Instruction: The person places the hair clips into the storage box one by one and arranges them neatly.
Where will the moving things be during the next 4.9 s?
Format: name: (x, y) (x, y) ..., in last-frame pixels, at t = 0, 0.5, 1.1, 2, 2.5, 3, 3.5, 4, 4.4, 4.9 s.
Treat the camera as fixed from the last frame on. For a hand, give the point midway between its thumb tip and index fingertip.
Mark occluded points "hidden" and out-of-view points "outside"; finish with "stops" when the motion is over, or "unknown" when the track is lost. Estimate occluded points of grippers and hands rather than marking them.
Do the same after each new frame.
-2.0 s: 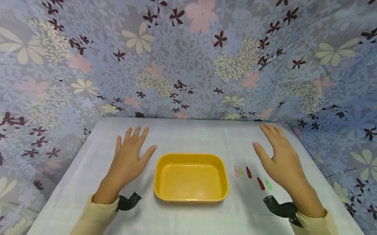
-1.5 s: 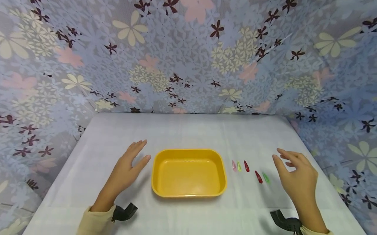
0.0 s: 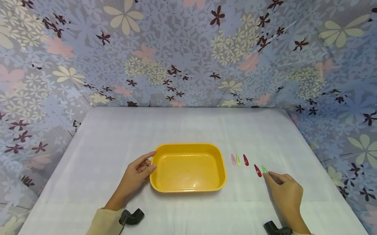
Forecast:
green hair clip: (266, 171) (266, 171) (262, 168) (193, 154) (175, 161) (171, 166) stops
right hand: (271, 173) (271, 172) (269, 169) (201, 157) (181, 163) (181, 168) (179, 167) (179, 167) (194, 152) (244, 143)

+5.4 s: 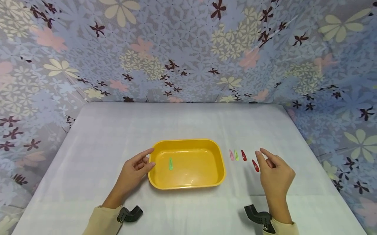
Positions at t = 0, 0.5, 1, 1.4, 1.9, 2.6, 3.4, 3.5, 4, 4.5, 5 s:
red hair clip: (256, 166) (256, 166) (256, 166) (256, 165) (257, 167) (258, 167) (256, 165) (256, 164) (248, 151) (220, 146) (196, 151)
right hand: (263, 151) (265, 163) (264, 167) (262, 169) (266, 171) (267, 171) (263, 168) (262, 167) (252, 155) (227, 149) (203, 154)

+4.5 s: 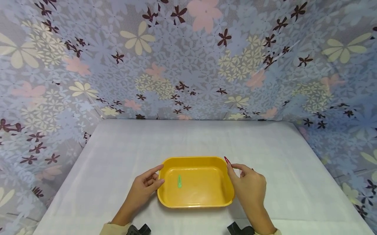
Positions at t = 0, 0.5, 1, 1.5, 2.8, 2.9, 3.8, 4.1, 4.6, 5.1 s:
red hair clip: (228, 162) (204, 166) (193, 174) (189, 177) (187, 180) stops
right hand: (235, 165) (211, 169) (200, 176) (197, 182) (216, 159) (222, 158) (266, 171) (262, 173) stops

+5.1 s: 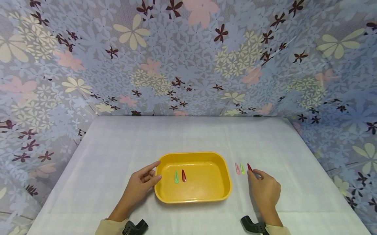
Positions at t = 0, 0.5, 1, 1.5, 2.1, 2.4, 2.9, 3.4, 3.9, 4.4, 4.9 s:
red hair clip: (250, 168) (250, 169) (250, 169) (250, 167) (238, 160) (217, 159) (200, 164) (194, 168) (191, 173) stops
right hand: (255, 170) (256, 171) (257, 171) (256, 170) (242, 163) (223, 163) (206, 166) (199, 169) (199, 177) (198, 178) (197, 165)

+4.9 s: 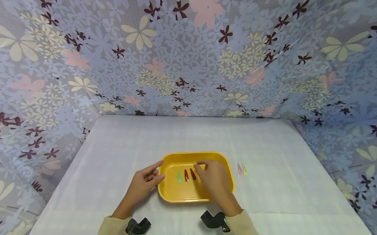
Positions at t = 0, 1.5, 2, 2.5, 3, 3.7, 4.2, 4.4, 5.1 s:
lime yellow hair clip: (245, 170) (244, 168) (244, 168) (244, 168) (244, 168) (245, 165) (236, 159) (229, 158) (204, 161)
right hand: (200, 165) (250, 169) (248, 170) (248, 171) (251, 170) (251, 166) (242, 161) (236, 160) (210, 164)

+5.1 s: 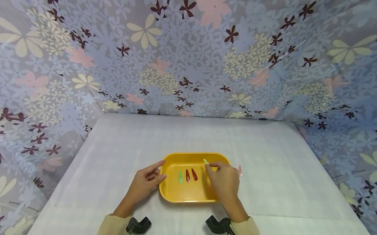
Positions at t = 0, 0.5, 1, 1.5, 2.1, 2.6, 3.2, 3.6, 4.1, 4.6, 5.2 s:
lime yellow hair clip: (206, 162) (200, 170) (200, 172) (200, 172) (202, 175) stops
right hand: (213, 165) (206, 171) (207, 175) (206, 170) (218, 160) (250, 160) (246, 172) stops

